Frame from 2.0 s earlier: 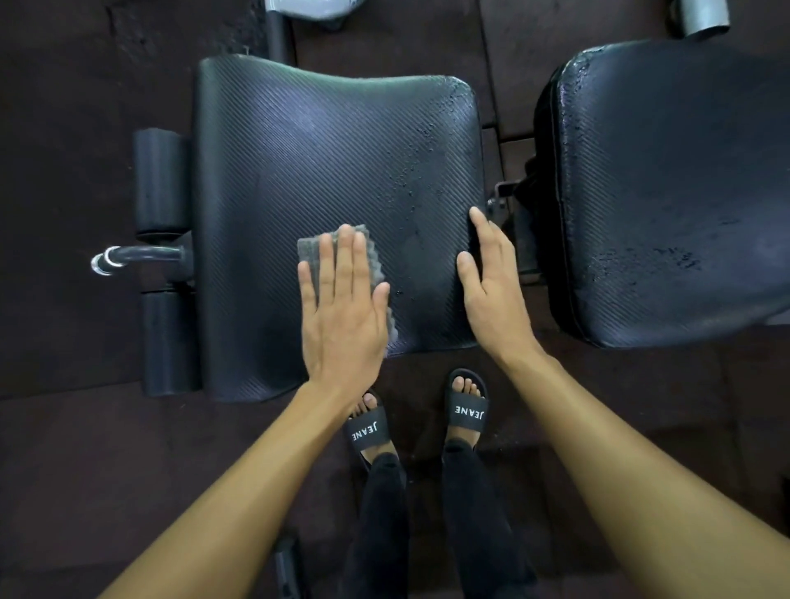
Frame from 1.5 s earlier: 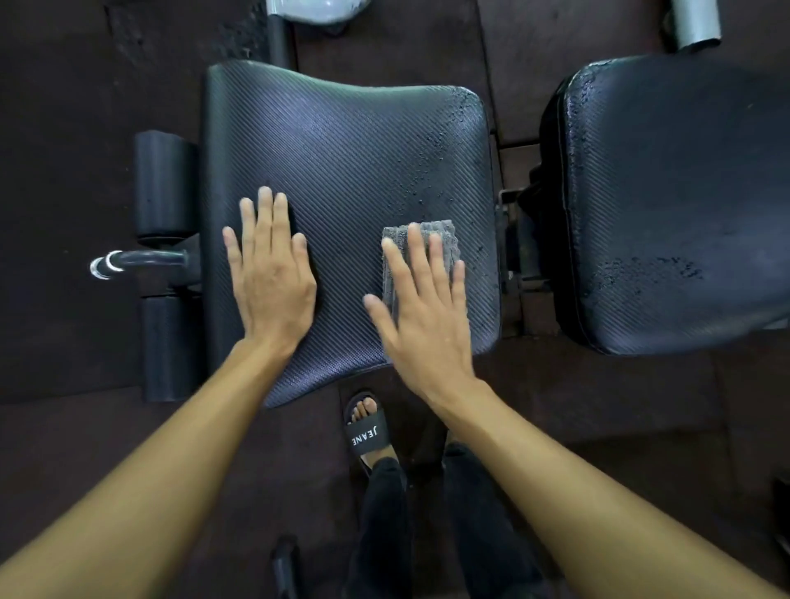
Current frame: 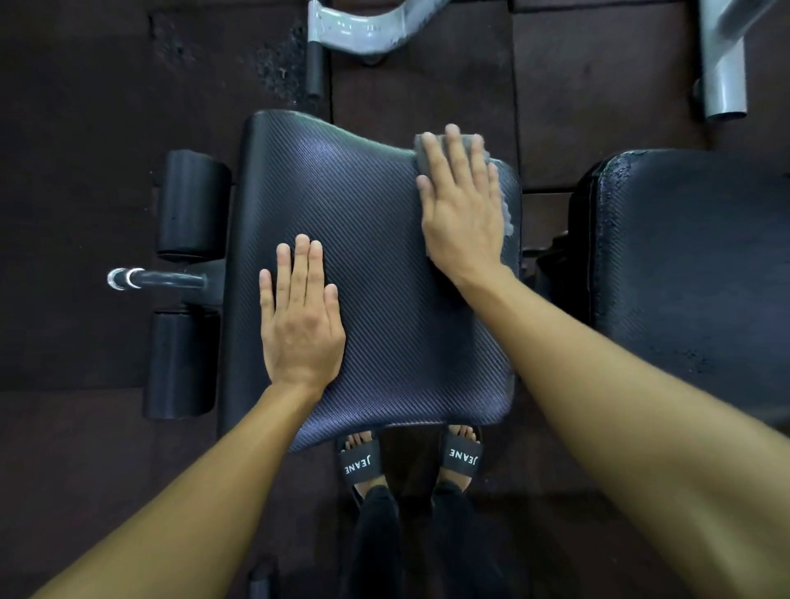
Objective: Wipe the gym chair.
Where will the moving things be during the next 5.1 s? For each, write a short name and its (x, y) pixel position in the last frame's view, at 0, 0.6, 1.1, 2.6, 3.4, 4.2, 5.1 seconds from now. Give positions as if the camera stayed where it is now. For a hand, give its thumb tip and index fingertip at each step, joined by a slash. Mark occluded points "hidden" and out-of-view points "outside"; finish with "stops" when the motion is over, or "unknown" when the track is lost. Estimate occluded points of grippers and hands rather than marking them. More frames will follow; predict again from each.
folded gray cleaning cloth: (463, 186) (488, 312) (655, 365) (647, 378) (675, 357) (686, 292) (649, 192)
left hand: (322, 287)/(303, 247) (326, 287)/(307, 246) (537, 327)/(529, 285) (673, 367)/(620, 337) (710, 354)/(651, 320) (698, 294)/(682, 246) (680, 172)/(652, 135)
right hand: (430, 181)/(437, 141) (465, 318)/(465, 272) (672, 363)/(659, 305) (763, 334)/(758, 297) (763, 335)/(760, 297) (778, 301)/(787, 261) (778, 300)/(783, 261)

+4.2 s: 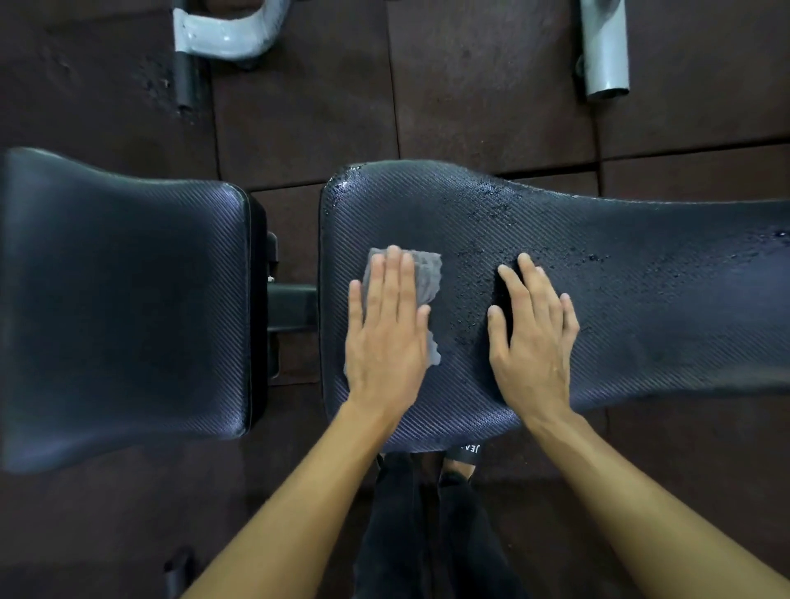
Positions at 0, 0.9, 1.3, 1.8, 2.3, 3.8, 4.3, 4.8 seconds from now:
folded gray cleaning cloth: (401, 306) (372, 206) (480, 278) (490, 260) (432, 284) (579, 317) (518, 265) (545, 282)
left hand: (414, 307)/(394, 261) (391, 185)/(367, 148) (496, 283)/(488, 236) (510, 253)/(497, 206) (454, 278)/(430, 235) (601, 307)/(572, 263) (544, 248)/(507, 211) (557, 274)/(527, 234)
right hand: (498, 310)/(509, 268) (498, 309)/(508, 268) (562, 304)/(578, 264) (563, 305)/(583, 266) (563, 306)/(582, 264) (682, 311)/(687, 269) stops

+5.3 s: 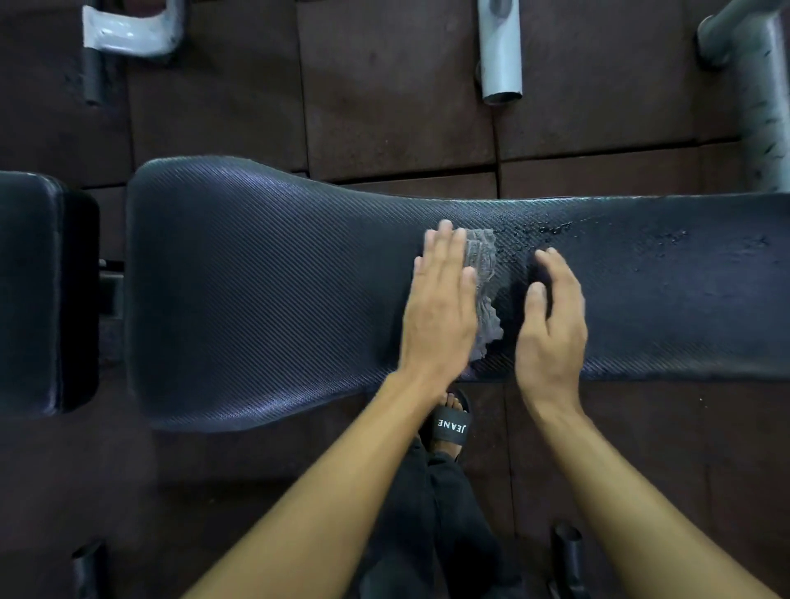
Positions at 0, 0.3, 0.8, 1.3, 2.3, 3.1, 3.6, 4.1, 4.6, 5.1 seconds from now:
folded gray cleaning cloth: (463, 293) (454, 273) (556, 299) (574, 239) (673, 311) (746, 294) outside outside (681, 314) (710, 306)
left hand: (454, 267)/(445, 229) (352, 264)/(346, 225) (352, 264)/(346, 224) (384, 267)/(375, 224) (586, 271)/(578, 227) (680, 266)/(675, 221) (682, 264)/(679, 219) (654, 260)/(672, 225) (577, 268)/(586, 231) (576, 256)/(581, 218)
right hand: (525, 288)/(529, 254) (394, 278)/(428, 232) (509, 310)/(526, 270) (548, 243)/(556, 202) (630, 320)/(636, 279) (705, 292)/(723, 254) (786, 327)/outside outside (638, 313)/(669, 275) (742, 260)/(702, 260)

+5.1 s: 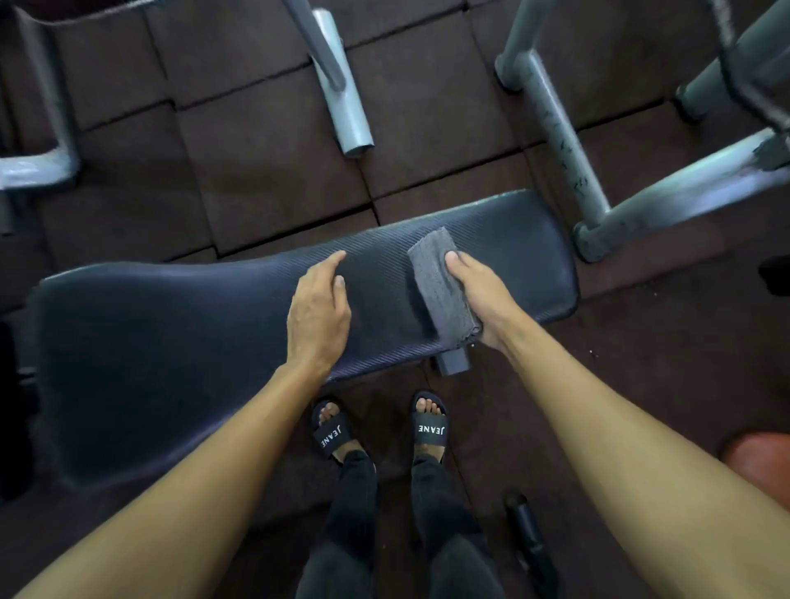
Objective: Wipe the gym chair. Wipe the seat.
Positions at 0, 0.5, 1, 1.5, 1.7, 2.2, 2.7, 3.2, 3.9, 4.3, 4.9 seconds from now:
folded gray cleaning cloth: (443, 287) outside outside outside outside outside outside outside outside outside outside
left hand: (336, 277)/(339, 250) outside outside unknown
right hand: (446, 253)/(431, 257) outside outside outside unknown

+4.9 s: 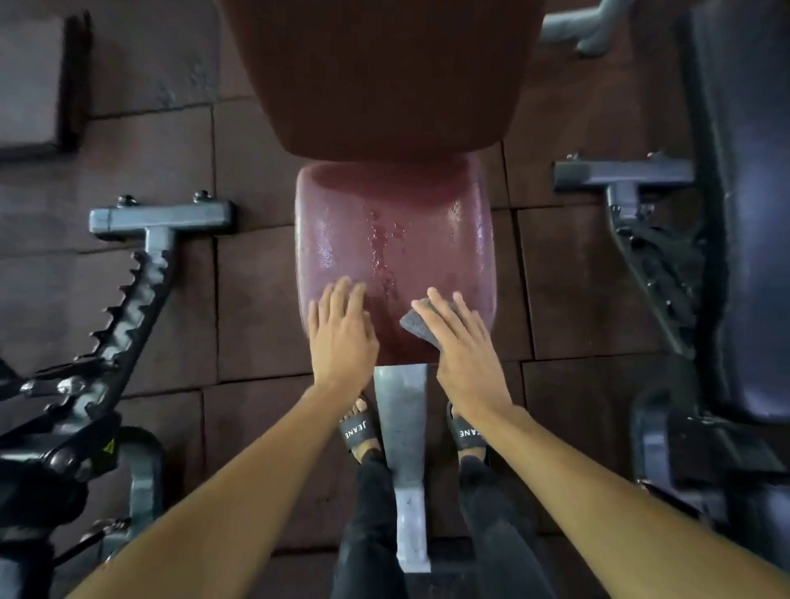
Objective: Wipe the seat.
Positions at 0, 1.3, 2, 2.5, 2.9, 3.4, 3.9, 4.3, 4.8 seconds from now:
folded gray cleaning cloth: (432, 329) (434, 200) (444, 193) (385, 264) (388, 256) (359, 199) (345, 203) (326, 261) (342, 280)
left hand: (359, 309)/(356, 280) (355, 273)/(349, 242) (355, 273)/(349, 243) (323, 265)/(314, 238) (411, 251)/(370, 235) (363, 196)/(349, 165) (354, 200)/(340, 169) (336, 262)/(318, 232) (352, 287)/(328, 261)
right hand: (455, 355)/(419, 301) (415, 204)/(416, 176) (430, 194)/(439, 167) (361, 258)/(364, 231) (448, 234)/(443, 218) (436, 229)/(443, 201) (432, 229)/(443, 201) (405, 275)/(416, 238) (410, 270)/(417, 236)

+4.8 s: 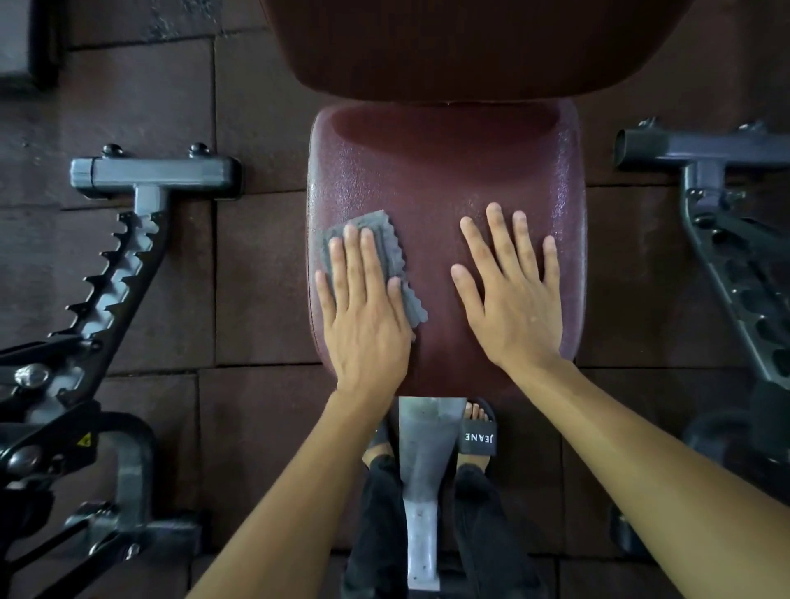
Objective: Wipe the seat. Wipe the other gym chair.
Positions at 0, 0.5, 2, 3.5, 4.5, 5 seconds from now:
folded gray cleaning cloth: (370, 275) (420, 273) outside outside outside outside
left hand: (384, 287)/(353, 248) (442, 278)/(418, 232) outside outside outside outside
right hand: (465, 268)/(478, 220) (487, 251)/(485, 215) unknown

